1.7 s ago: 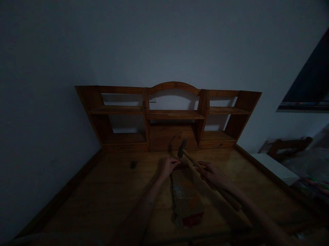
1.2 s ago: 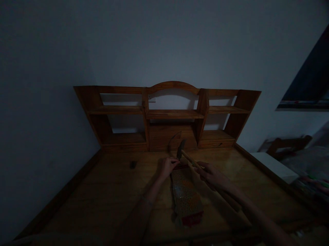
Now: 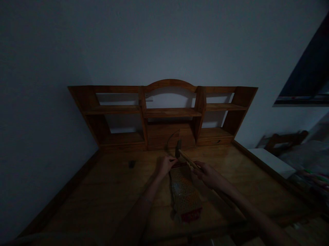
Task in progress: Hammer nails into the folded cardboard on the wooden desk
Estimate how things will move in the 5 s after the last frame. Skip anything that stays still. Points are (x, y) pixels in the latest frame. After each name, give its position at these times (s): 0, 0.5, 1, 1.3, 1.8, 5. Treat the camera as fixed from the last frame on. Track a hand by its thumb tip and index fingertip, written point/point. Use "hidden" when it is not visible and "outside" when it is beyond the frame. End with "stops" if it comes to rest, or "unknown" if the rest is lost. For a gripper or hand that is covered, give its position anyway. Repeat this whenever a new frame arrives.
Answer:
hammer with wooden handle: (193, 165) (194, 164) (195, 165) (195, 165) (195, 164) (232, 178)
right hand: (193, 169)/(189, 166) (195, 168)/(192, 168) (197, 170)/(193, 170) (197, 169)/(193, 169) (197, 169)/(193, 169) (236, 180)/(234, 178)

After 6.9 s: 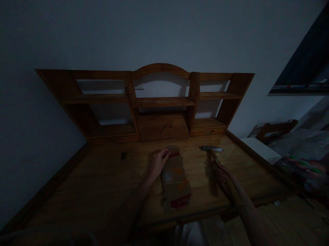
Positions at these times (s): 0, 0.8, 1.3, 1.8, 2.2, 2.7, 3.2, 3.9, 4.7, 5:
hammer with wooden handle: (218, 165) (233, 148) (197, 153) (192, 153) stops
right hand: (218, 166)/(216, 165) (231, 153)/(230, 155) (202, 158)/(199, 152) (195, 156)/(191, 150) stops

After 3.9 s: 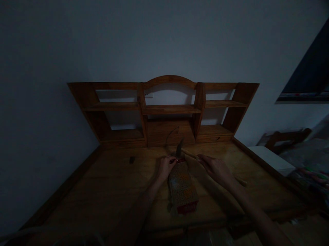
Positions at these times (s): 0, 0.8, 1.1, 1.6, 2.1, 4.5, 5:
hammer with wooden handle: (199, 159) (198, 160) (198, 160) (203, 161) (209, 164) hidden (214, 179)
left hand: (176, 160)/(178, 160) (176, 160)/(178, 160) (177, 160)/(178, 160) (174, 160)/(177, 159) (169, 162)/(177, 154) (135, 158)/(134, 159) (138, 159)/(139, 160)
right hand: (202, 162)/(197, 157) (201, 162)/(197, 157) (201, 162)/(197, 157) (206, 163)/(202, 158) (213, 166)/(208, 161) unknown

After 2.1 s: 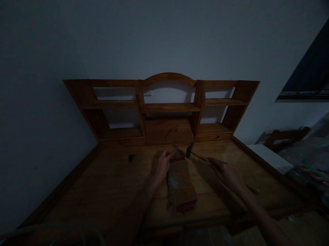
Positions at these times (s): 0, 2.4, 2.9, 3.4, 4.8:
hammer with wooden handle: (208, 162) hidden (213, 178) hidden (214, 178)
small metal nail: hidden hidden hidden (159, 147) (177, 160)
left hand: (168, 161)/(176, 153) (134, 157)/(133, 157) (137, 158)/(138, 158) (158, 151)/(158, 149) (177, 161)/(178, 161)

